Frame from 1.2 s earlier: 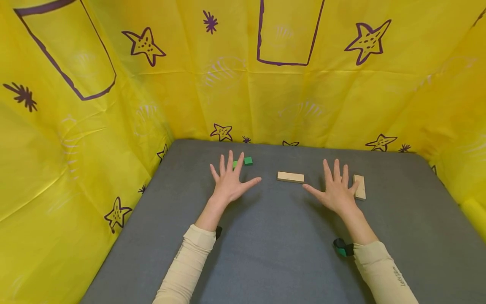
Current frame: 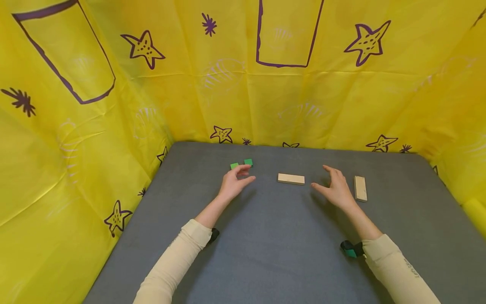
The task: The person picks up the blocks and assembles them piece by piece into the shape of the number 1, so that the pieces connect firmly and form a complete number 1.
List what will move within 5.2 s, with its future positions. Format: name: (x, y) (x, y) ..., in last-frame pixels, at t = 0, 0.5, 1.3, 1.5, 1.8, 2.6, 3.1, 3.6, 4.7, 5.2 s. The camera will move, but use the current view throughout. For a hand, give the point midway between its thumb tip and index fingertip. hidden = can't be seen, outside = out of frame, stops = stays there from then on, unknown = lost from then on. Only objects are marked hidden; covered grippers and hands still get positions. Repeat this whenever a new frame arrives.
long wooden block: (292, 179) (292, 179) (292, 179) (292, 179) (292, 179) (292, 178) (292, 178) (291, 179) (286, 186) (283, 192)
left hand: (250, 172) (254, 175) (269, 176) (271, 176) (274, 176) (279, 178) (280, 179) (279, 179) (274, 186) (270, 192)
right hand: (318, 176) (327, 176) (335, 182) stops

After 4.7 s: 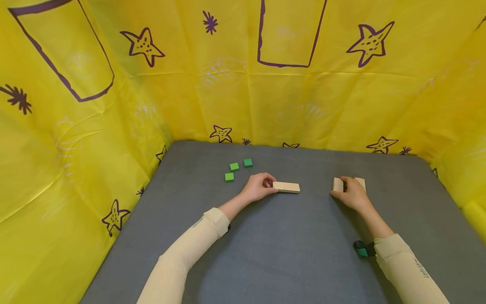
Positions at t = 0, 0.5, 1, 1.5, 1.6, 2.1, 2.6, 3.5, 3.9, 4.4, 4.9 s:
long wooden block: (286, 187) (283, 193) (280, 203) (281, 219) (281, 222) (285, 230) stops
left hand: (274, 187) (270, 193) (266, 204) (266, 220) (267, 222) (270, 231) (269, 235) stops

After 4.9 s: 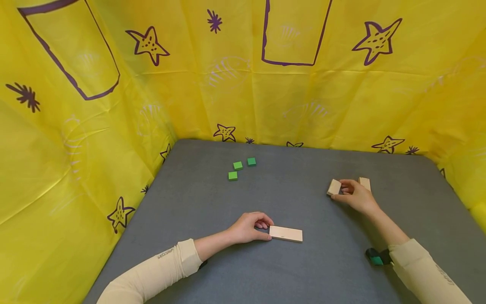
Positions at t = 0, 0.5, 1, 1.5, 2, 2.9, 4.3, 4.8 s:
short wooden block: (334, 187) (330, 189) (322, 194) (315, 198) (308, 201) (295, 208) (287, 216) (286, 216)
right hand: (335, 189) (331, 192) (324, 195) (316, 200) (309, 204) (296, 210) (287, 220) (286, 220)

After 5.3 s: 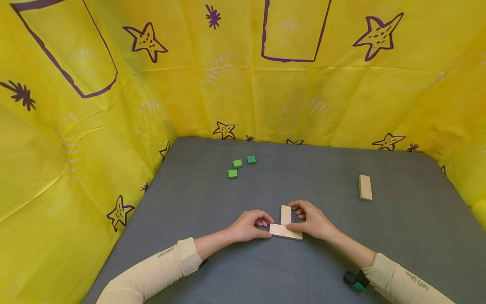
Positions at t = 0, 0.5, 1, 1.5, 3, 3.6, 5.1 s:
right hand: (286, 218) (286, 218) (288, 216) (296, 212) (333, 194) (350, 188) (371, 181)

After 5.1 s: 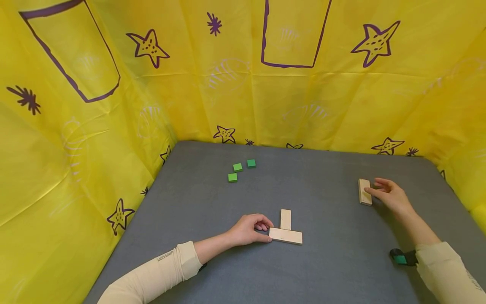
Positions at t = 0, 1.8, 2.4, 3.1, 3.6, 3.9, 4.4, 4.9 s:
long wooden block: (364, 192) (364, 190) (364, 190) (363, 188) (359, 187) (357, 188) (351, 188) (342, 191)
right hand: (371, 185) (365, 193) (364, 192) (365, 190) (361, 189) (358, 189) (352, 190) (343, 193)

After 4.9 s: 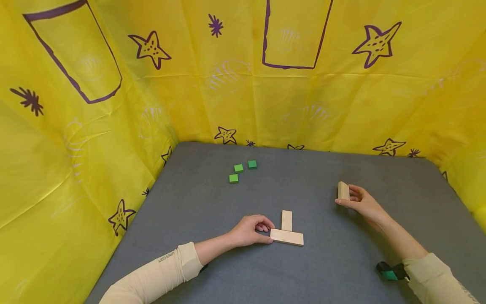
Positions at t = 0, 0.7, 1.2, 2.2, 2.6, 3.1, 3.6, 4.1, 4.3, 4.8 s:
long wooden block: (343, 192) (327, 194) (316, 196) (298, 198) (294, 198) (290, 196) stops
right hand: (344, 194) (328, 196) (315, 199) (295, 200) (291, 200) (287, 198) stops

